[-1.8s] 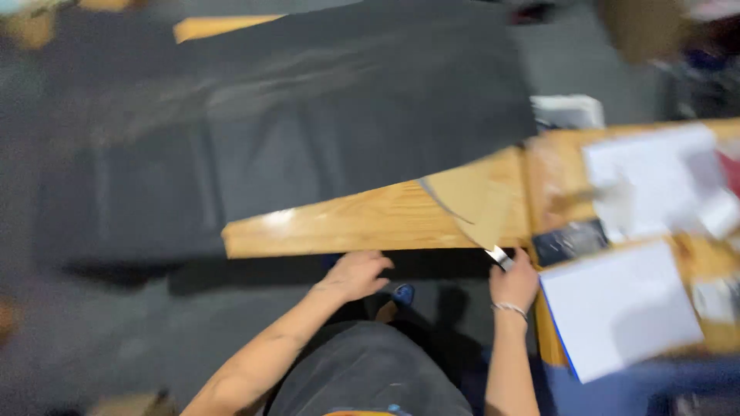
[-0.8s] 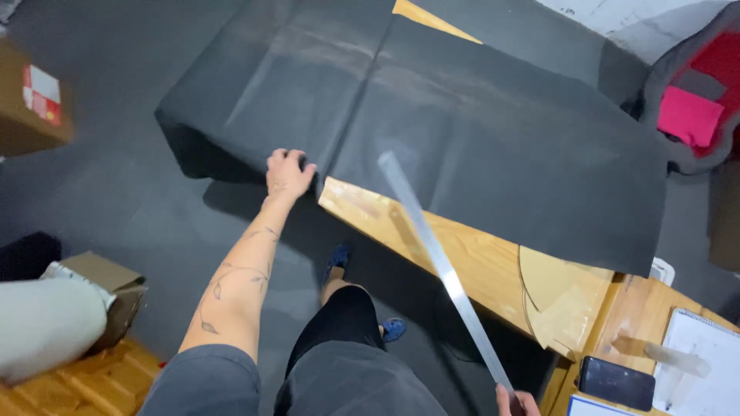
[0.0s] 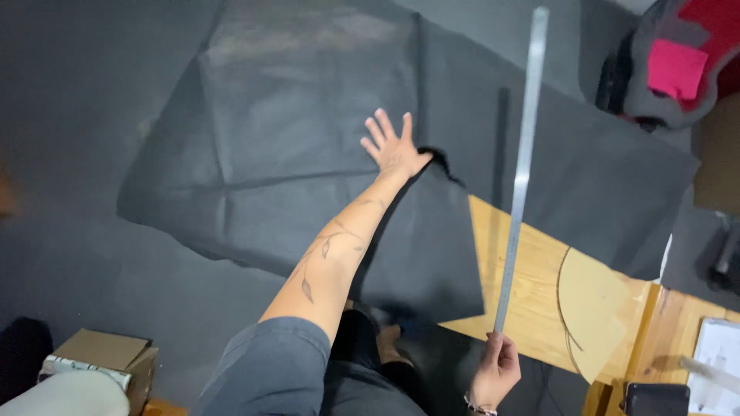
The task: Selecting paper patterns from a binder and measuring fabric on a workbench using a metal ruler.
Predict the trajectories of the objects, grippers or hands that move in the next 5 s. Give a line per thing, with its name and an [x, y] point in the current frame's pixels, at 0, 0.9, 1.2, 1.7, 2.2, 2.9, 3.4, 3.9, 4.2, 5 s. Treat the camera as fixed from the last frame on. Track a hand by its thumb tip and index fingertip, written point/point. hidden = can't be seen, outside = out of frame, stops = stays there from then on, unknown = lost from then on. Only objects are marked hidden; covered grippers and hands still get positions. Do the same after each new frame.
large black fabric sheet: [387, 133] [411, 174] [413, 187] [401, 182] [410, 201] [381, 214] [383, 222] [403, 188] [390, 172] [376, 161]
long metal ruler: [520, 185] [500, 207] [485, 210] [485, 217] [436, 250] [450, 244] [450, 271] [556, 264] [575, 275] outside
left hand: [431, 156]/[405, 116] [383, 315]/[382, 320] [373, 310]/[372, 309] [360, 323]/[352, 320] [354, 329]/[349, 334] [88, 393]/[88, 415] [278, 319]/[250, 309] [399, 284]/[389, 254] [326, 280]/[307, 267] [343, 258]/[315, 229]
right hand: [499, 333]/[487, 337] [502, 327]/[501, 319] [502, 329]/[498, 329] [495, 323]/[493, 325] [478, 319]/[489, 317] [497, 318]/[509, 305] [493, 344]/[501, 350] [533, 362]/[530, 379] [537, 364]/[532, 380] [546, 356]/[542, 358]

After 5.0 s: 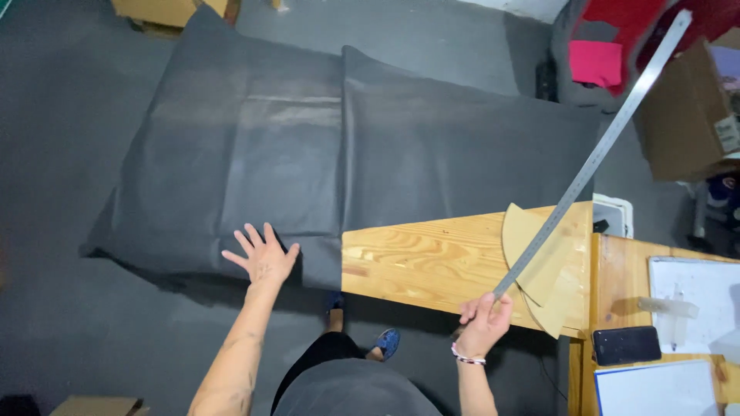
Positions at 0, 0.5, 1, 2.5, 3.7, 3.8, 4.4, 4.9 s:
long metal ruler: [590, 168] [559, 177] [428, 281] [457, 236] [490, 260] stops
blue-edged spiral notebook: [657, 391] [657, 391] [657, 391] [657, 391] outside outside outside outside
left hand: [302, 247]/[274, 224] [409, 298]/[415, 280] [317, 248]/[313, 243] [410, 255]/[412, 220] [580, 391]/[592, 383] [601, 413]/[611, 405] outside outside
right hand: [488, 294]/[487, 298] [427, 269]/[448, 262] [522, 311]/[515, 315] [475, 323]/[464, 325] [618, 399]/[648, 395] outside outside outside

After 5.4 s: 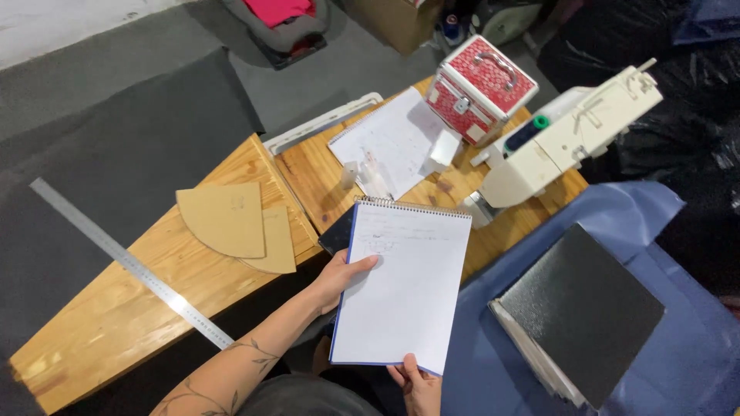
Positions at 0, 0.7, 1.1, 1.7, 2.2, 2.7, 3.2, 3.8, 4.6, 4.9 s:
large black fabric sheet: [92, 173] [92, 173] [92, 173] [92, 173] outside outside outside outside outside outside
long metal ruler: [133, 266] [133, 266] [133, 266] [111, 277] [70, 272] [58, 264] [97, 244] [24, 232] outside outside
blue-edged spiral notebook: [401, 285] [419, 291] [398, 254] stops
left hand: [377, 259]/[384, 251] [353, 315]/[359, 301] [301, 322]/[308, 313] [147, 345]/[161, 334] [25, 338]/[41, 326] outside outside [5, 280]/outside outside outside
right hand: [409, 354]/[410, 352] [408, 346]/[418, 334] [385, 309]/[369, 311] [221, 357]/[240, 349] [187, 344]/[203, 340] [172, 341]/[188, 336] [194, 317]/[218, 313] [164, 329]/[181, 339] [115, 315]/[119, 333] [142, 318]/[150, 324]

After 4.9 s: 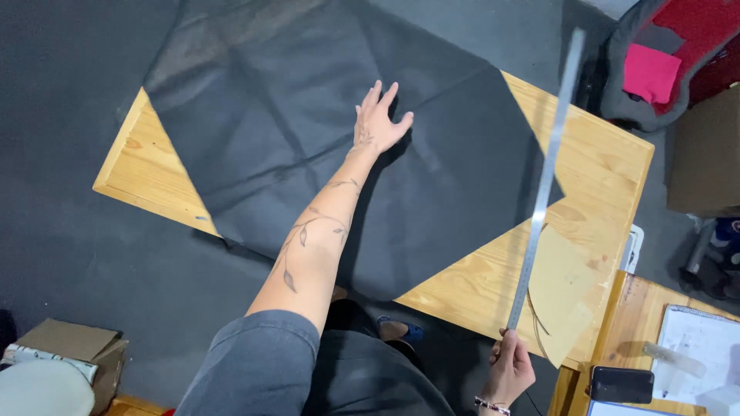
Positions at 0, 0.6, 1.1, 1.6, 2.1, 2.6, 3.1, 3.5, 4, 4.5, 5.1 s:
large black fabric sheet: [347, 133] [338, 132] [311, 132] [311, 129] [327, 131] [328, 111] [395, 129] [418, 154] [403, 128] [408, 158] [396, 153]
long metal ruler: [545, 185] [522, 173] [570, 197] [565, 215] [614, 252] [634, 262] [693, 274] [662, 236] [668, 231] outside [637, 142]
pair of fan-shaped cardboard patterns: [561, 289] [561, 289] [561, 289] [561, 289] [561, 289] [561, 289] [561, 289] [559, 282] [564, 310] [618, 253] [562, 248]
left hand: [410, 118]/[396, 88] [377, 194]/[360, 155] [274, 239]/[269, 197] [423, 197]/[412, 152] [370, 267]/[379, 210] [422, 214]/[405, 187] [484, 266]/[473, 220] [492, 236]/[480, 215] [538, 227]/[544, 196] [510, 287]/[524, 262] [390, 227]/[370, 201]
right hand: [513, 332]/[500, 331] [502, 314]/[489, 313] [515, 324]/[501, 319] [511, 324]/[501, 319] [551, 328]/[561, 338] [572, 328]/[580, 336] [598, 341]/[600, 350] [561, 304]/[591, 320] [580, 325]/[582, 336] [628, 278]/[641, 294] [573, 267]/[584, 276]

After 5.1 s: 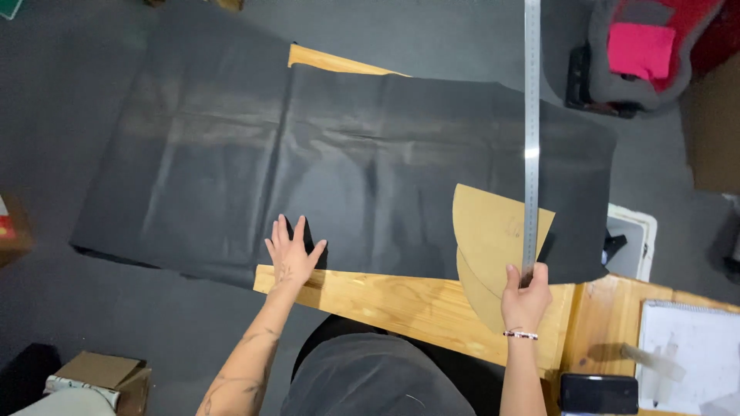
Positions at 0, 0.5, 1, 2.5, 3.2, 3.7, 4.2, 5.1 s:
large black fabric sheet: [324, 173] [323, 160] [341, 180] [371, 207] [348, 186] [408, 138] stops
long metal ruler: [532, 133] [510, 121] [529, 130] [450, 125] [413, 166] [406, 175] stops
pair of fan-shaped cardboard patterns: [497, 248] [494, 261] [500, 263] [389, 254] [410, 251] stops
left hand: [324, 244]/[304, 220] [360, 222]/[327, 185] [415, 259]/[407, 233] [311, 280]/[298, 230] [317, 245]/[306, 195] [372, 285]/[371, 244] [472, 359]/[492, 324] [464, 362]/[498, 322]
right hand: [512, 267]/[524, 276] [504, 275]/[516, 291] [512, 277]/[523, 291] [423, 270]/[434, 276] [429, 267]/[445, 260] [462, 318]/[473, 312] outside outside

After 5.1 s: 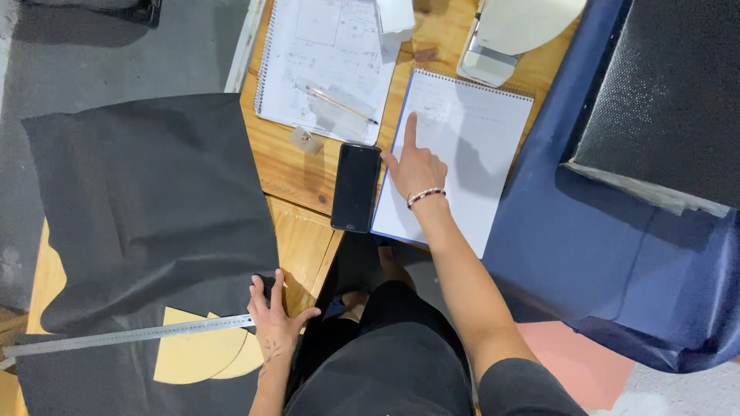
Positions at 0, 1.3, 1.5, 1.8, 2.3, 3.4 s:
right hand: [383, 151]/[416, 113] [393, 160]/[420, 120] [393, 158]/[427, 122] [393, 159]/[427, 125] [390, 159]/[424, 129] [389, 162]/[436, 133]

